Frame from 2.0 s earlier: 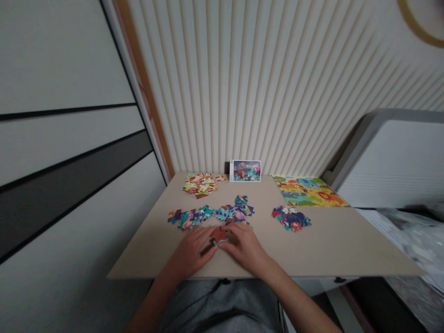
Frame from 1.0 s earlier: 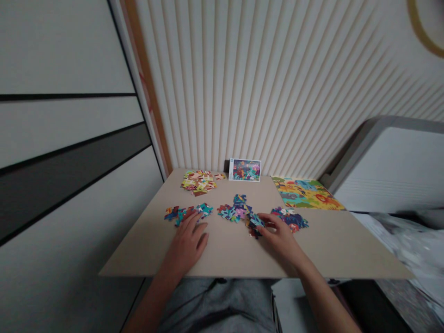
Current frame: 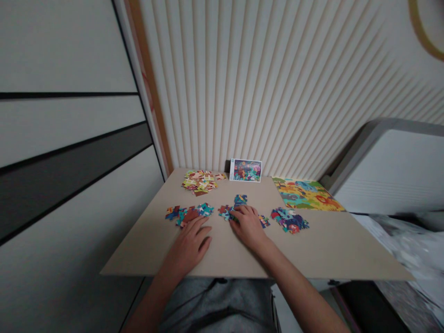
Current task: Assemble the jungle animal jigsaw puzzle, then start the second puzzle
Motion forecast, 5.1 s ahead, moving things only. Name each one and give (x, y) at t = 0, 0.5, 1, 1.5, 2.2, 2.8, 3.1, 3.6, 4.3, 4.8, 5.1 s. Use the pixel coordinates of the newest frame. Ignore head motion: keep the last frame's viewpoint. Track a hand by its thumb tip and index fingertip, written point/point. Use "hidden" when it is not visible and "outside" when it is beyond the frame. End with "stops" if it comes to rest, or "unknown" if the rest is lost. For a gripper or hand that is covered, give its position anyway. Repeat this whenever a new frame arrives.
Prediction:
pink puzzle piece: (240, 215) (240, 215) (240, 215) (236, 213) (281, 212) (278, 214) stops
blue and orange striped puzzle piece: hidden hidden hidden hidden hidden (247, 223) (246, 222) (240, 229) (220, 247) (217, 242) (218, 240)
blue and red puzzle piece: hidden hidden hidden hidden hidden hidden hidden hidden (252, 234) (230, 241) (225, 248)
left hand: (208, 238)/(212, 231) (208, 238)/(212, 231) (208, 238)/(212, 231) (207, 237)/(212, 231) (207, 238)/(212, 231) (208, 238)/(212, 232) (208, 238)/(212, 231) (211, 242)/(214, 226) (217, 256)/(223, 245) (216, 252)/(222, 233) (218, 257)/(227, 246)
right hand: (232, 221)/(228, 214) (287, 217)/(290, 210) (250, 238)/(248, 229) (237, 217)/(238, 212) (286, 212)/(285, 209) (247, 232)/(249, 222) (250, 233)/(250, 217) (242, 241)/(242, 219) (254, 242)/(255, 229) (239, 236)/(236, 227) (245, 232)/(243, 224)

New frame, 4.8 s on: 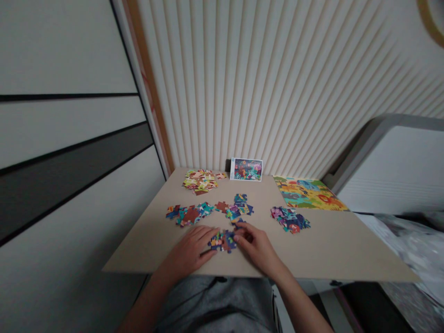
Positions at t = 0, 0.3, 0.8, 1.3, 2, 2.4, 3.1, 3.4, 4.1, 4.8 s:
blue and red puzzle piece: (230, 240) (224, 247) (219, 244) (217, 240) hidden hidden hidden hidden hidden hidden
navy puzzle piece with yellow tab: (238, 223) (239, 225) (238, 227) (230, 233) (225, 241) (220, 242) (219, 238) (220, 237) (220, 239) (219, 235)
green and blue puzzle piece: (232, 214) (232, 214) (232, 214) (232, 214) (231, 213) (235, 218) (240, 218) (280, 212) stops
purple puzzle piece: hidden hidden hidden hidden hidden (233, 211) (233, 211) (233, 211) (232, 215) (291, 217)
left hand: (215, 251)/(221, 232) (218, 255)/(227, 245) (215, 252)/(221, 241) (214, 247)/(219, 224) (215, 248)/(226, 236) (214, 251)/(220, 246) (212, 245)/(218, 239) (213, 247)/(220, 235) (213, 248)/(221, 240) (212, 243)/(218, 238)
right hand: (238, 235)/(236, 226) (245, 231)/(243, 224) (247, 230)/(248, 231) (238, 232)/(238, 234) (237, 217)/(234, 210) (240, 224)/(239, 216) (248, 215)/(247, 214) (287, 211)/(287, 207) (233, 221)/(230, 210) (291, 217)/(292, 212)

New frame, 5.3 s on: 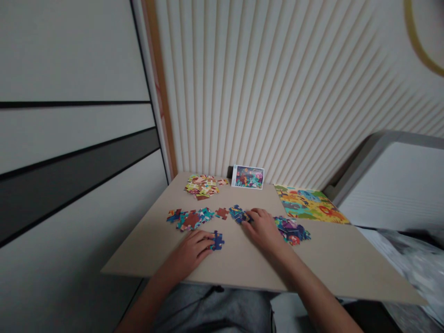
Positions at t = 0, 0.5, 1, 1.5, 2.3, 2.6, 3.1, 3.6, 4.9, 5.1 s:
brown-backed puzzle piece: (222, 213) (222, 213) (224, 219) (206, 205) stops
navy puzzle piece with yellow tab: (217, 240) (216, 237) (201, 218) (198, 216) hidden hidden hidden hidden hidden hidden
left hand: (211, 249)/(216, 247) (206, 245)/(214, 242) (192, 225)/(200, 223) (191, 212)/(196, 207) (234, 216)/(236, 206) (238, 219)/(239, 207) (237, 213)/(234, 208) (235, 207)/(230, 206) (246, 215)/(243, 215) (244, 218)/(245, 215)
right hand: (246, 222)/(245, 213) (237, 219)/(235, 210) (228, 226)/(228, 223) (209, 212)/(210, 209) (242, 221)/(243, 211) (244, 223)/(243, 210) (245, 220)/(245, 216) (253, 213)/(253, 208) (255, 216)/(253, 209) (260, 212)/(257, 207)

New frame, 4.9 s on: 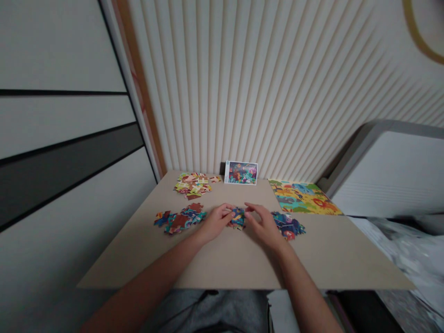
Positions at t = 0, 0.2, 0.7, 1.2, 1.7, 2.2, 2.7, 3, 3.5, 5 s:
blue puzzle piece with orange patch: hidden hidden (235, 213) (262, 209) hidden hidden hidden hidden hidden hidden
teal and yellow puzzle piece: (238, 223) (238, 223) (238, 223) (239, 225) (239, 226) (259, 204) (251, 203) (246, 202) (238, 201) (238, 201)
plain dark blue puzzle piece: hidden hidden hidden hidden hidden (240, 226) (240, 226) (244, 219) (276, 220) (235, 234)
left hand: (239, 214)/(237, 213) (238, 216)/(239, 213) (235, 218)/(238, 208) (238, 226)/(240, 207) (237, 230)/(241, 218) (238, 229)/(240, 209) (238, 231)/(246, 216) (238, 227)/(248, 214) (211, 224)/(218, 212) (234, 242)/(244, 219)
right hand: (250, 214)/(247, 206) (254, 209)/(251, 204) (272, 210)/(271, 205) (268, 205)/(265, 204) (257, 213)/(255, 209) (263, 206)/(260, 201) (258, 212)/(256, 210) (247, 219)/(244, 217) (276, 225)/(277, 209) (253, 234)/(251, 211)

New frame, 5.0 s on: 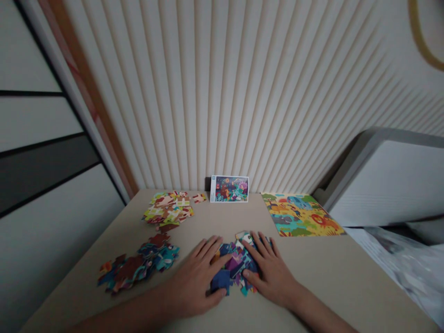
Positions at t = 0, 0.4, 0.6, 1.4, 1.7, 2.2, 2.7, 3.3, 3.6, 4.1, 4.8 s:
purple puzzle piece: (234, 264) (227, 265) (247, 303) stops
blue puzzle piece with orange patch: hidden hidden hidden (224, 259) (236, 256) (255, 253) (274, 265) stops
teal and yellow puzzle piece: (223, 237) (223, 237) (223, 237) (223, 237) (223, 237) (223, 237) (223, 237) (223, 237) (223, 237) (223, 237) (238, 241)
plain dark blue puzzle piece: (221, 281) (215, 286) (211, 291) hidden hidden hidden hidden hidden hidden hidden hidden
left hand: (220, 293)/(233, 257) (219, 297)/(223, 250) (215, 292)/(218, 261) (210, 291)/(226, 266) (210, 289)/(225, 271) (212, 301)/(229, 280) (210, 284)/(222, 271) (213, 292)/(223, 287) (213, 294)/(222, 289) (211, 295)/(218, 288) (213, 293)/(224, 276)
right hand: (245, 275)/(242, 242) (236, 262)/(231, 247) (232, 249)/(224, 238) (232, 264)/(228, 247) (239, 260)/(241, 256) (255, 244)/(260, 255) (261, 250)/(263, 255) (246, 265)/(242, 252) (241, 262)/(232, 254) (240, 274)/(229, 263) (247, 254)/(241, 251)

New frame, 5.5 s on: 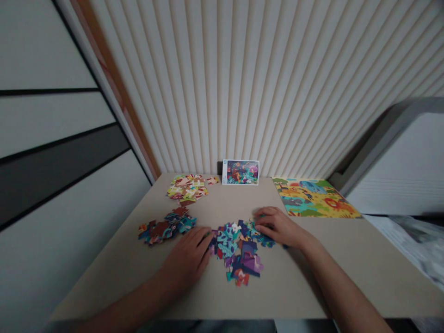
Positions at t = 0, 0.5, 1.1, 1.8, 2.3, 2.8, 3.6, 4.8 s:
plain dark blue puzzle piece: hidden (207, 251) (216, 259) (221, 258) stops
left hand: (207, 250)/(216, 235) (196, 269)/(205, 258) (199, 278)/(215, 264) (213, 280)/(224, 262) (224, 235)/(231, 227) (224, 254)/(235, 236) (221, 236)/(227, 233) (225, 233)/(230, 222)
right hand: (257, 230)/(254, 229) (246, 240)/(239, 237) (237, 249)/(235, 244) (259, 228)/(253, 218) (280, 235)/(273, 226) (255, 235)/(253, 221) (249, 231)/(247, 221) (242, 227)/(240, 224)

